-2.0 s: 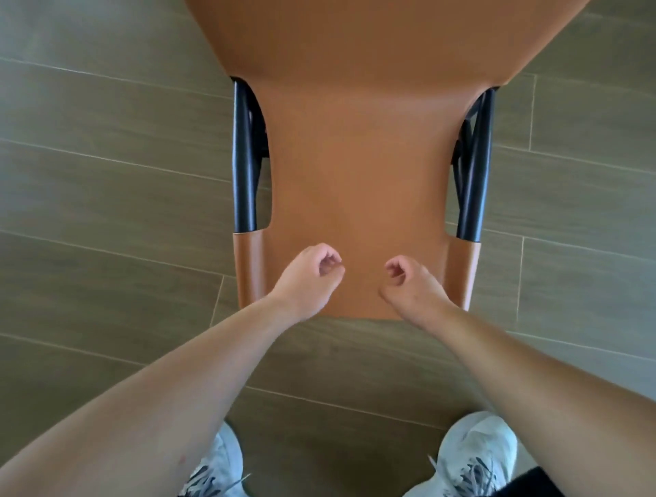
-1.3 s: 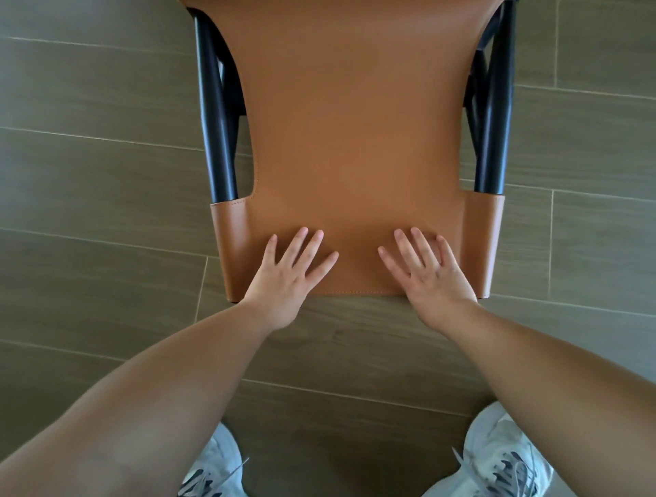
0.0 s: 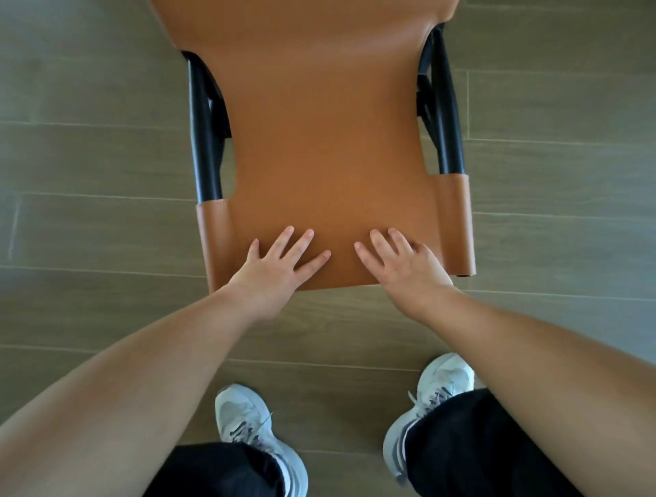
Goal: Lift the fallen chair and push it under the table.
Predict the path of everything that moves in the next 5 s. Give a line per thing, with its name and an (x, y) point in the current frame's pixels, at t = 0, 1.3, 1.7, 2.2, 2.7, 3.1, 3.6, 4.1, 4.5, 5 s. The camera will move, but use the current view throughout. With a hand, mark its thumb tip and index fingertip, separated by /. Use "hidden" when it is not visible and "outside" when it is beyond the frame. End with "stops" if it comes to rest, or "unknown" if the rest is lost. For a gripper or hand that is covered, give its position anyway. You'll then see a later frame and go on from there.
orange leather chair with black frame: (328, 143) outside outside outside outside outside outside outside outside outside

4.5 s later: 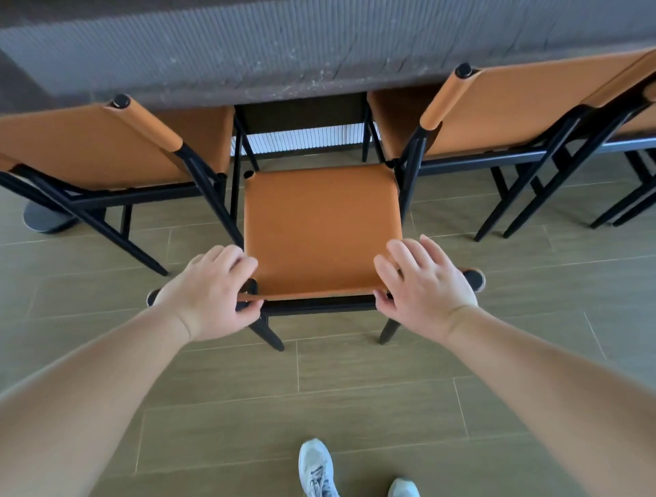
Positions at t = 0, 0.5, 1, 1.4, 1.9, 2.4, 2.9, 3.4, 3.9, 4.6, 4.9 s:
orange leather chair with black frame: (320, 272) (316, 271) (305, 250) (309, 201) (336, 138) (345, 96) (306, 80) (293, 66) (300, 86) (323, 107) (313, 118)
left hand: (256, 303)/(244, 278) (257, 291)/(237, 288) (207, 268)/(241, 250) (242, 192)/(237, 168) (277, 143)/(262, 98) (283, 93)/(259, 74) (247, 61)/(234, 54) (244, 52)/(243, 27) (243, 70)/(246, 36) (268, 92)/(262, 62) (253, 109)/(244, 81)
right hand: (384, 285)/(391, 260) (398, 281)/(396, 274) (428, 260)/(396, 250) (387, 195)/(370, 163) (397, 122)/(387, 81) (391, 70)/(377, 21) (364, 59)/(361, 31) (354, 35)/(354, 17) (359, 54)/(361, 36) (387, 82)/(389, 64) (376, 94)/(383, 82)

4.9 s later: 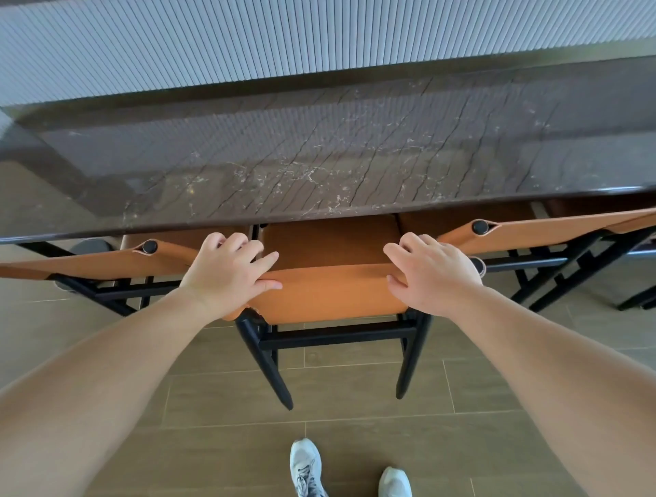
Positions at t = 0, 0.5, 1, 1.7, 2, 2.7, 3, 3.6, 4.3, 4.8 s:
orange leather chair with black frame: (328, 295) (300, 278) (292, 269) (337, 248) (349, 243) (345, 227) (324, 225) (295, 221) (308, 225) (306, 233)
left hand: (270, 282)/(264, 253) (250, 255)/(235, 229) (243, 252)/(224, 239) (281, 257)/(254, 258) (298, 251)/(270, 251) (296, 223)/(266, 224) (276, 217)/(251, 210) (251, 215)/(237, 195) (263, 224)/(247, 215) (259, 237)/(243, 233)
right hand: (390, 277)/(397, 262) (357, 266)/(362, 254) (350, 259)/(355, 245) (387, 220)/(383, 207) (400, 221)/(397, 205) (393, 211)/(395, 194) (375, 216)/(378, 202) (348, 216)/(352, 200) (362, 221)/(362, 201) (367, 233)/(358, 212)

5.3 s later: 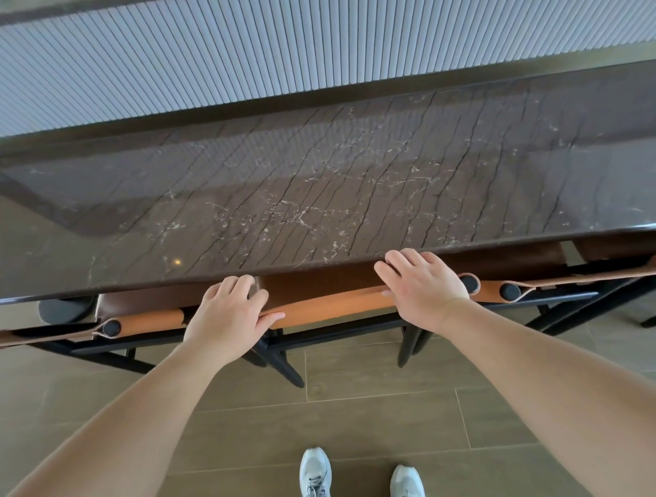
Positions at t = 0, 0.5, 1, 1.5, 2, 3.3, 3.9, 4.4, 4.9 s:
orange leather chair with black frame: (330, 306) (317, 303) (311, 297) (310, 295) (285, 316) (288, 307) (304, 302) (315, 302) (321, 305)
orange leather chair with black frame: (41, 338) (41, 338) (41, 338) (41, 338) (41, 338) (41, 338) (52, 338) (52, 338) (57, 344)
left hand: (276, 311)/(255, 302) (269, 308)/(249, 297) (263, 303)/(248, 305) (265, 309)/(259, 279) (249, 335)/(239, 287) (109, 346)/(122, 322) (112, 334)/(121, 324) (120, 329)/(124, 323) (130, 330)/(132, 322)
right hand: (389, 291)/(387, 269) (378, 299)/(383, 284) (370, 292)/(376, 281) (369, 295)/(374, 276) (300, 332)/(297, 288) (176, 330)/(163, 320) (192, 329)/(178, 313) (192, 328)/(179, 316) (186, 328)/(172, 315)

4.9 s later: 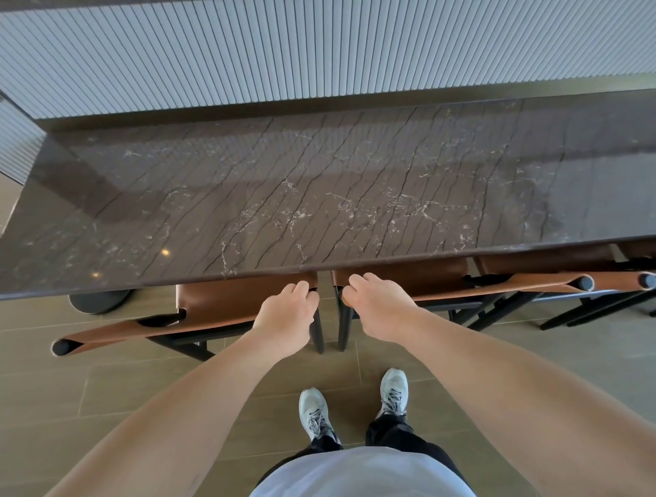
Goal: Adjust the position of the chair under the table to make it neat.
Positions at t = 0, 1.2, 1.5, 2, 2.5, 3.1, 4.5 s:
orange leather chair with black frame: (466, 291) (450, 303) (450, 303) (450, 303) (450, 303) (442, 295) (422, 298)
orange leather chair with black frame: (179, 328) (203, 315) stops
orange leather chair with black frame: (627, 281) (627, 281) (627, 281) (627, 281) (627, 281) outside outside
left hand: (307, 312)/(307, 304) (491, 297)/(496, 289) outside outside (643, 252)/(646, 250) (587, 288)/(578, 272) (588, 282)/(568, 275)
right hand: (366, 310)/(350, 298) (577, 314)/(563, 303) outside outside outside outside/(638, 272) (637, 278)/(614, 267)

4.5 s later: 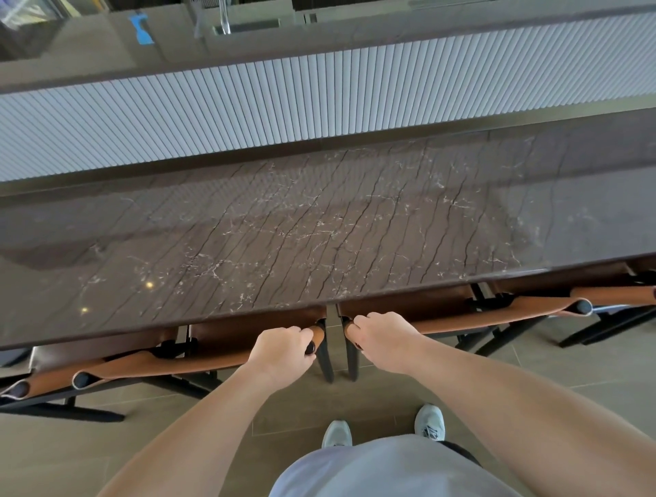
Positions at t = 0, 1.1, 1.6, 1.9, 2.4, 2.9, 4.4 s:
orange leather chair with black frame: (200, 362) (229, 354) stops
orange leather chair with black frame: (472, 319) (487, 338) (487, 338) (487, 338) (487, 338) (487, 338) (518, 314)
orange leather chair with black frame: (630, 297) (630, 297) (630, 297) (630, 297) (630, 297) (630, 297) outside
left hand: (315, 348)/(307, 339) (366, 292)/(375, 289) (509, 327)/(517, 324) (652, 354)/outside outside (650, 271)/(650, 270) (564, 313)/(557, 302)
right hand: (369, 341)/(354, 329) (414, 302)/(408, 299) (582, 342)/(565, 335) outside outside outside outside/(639, 291)

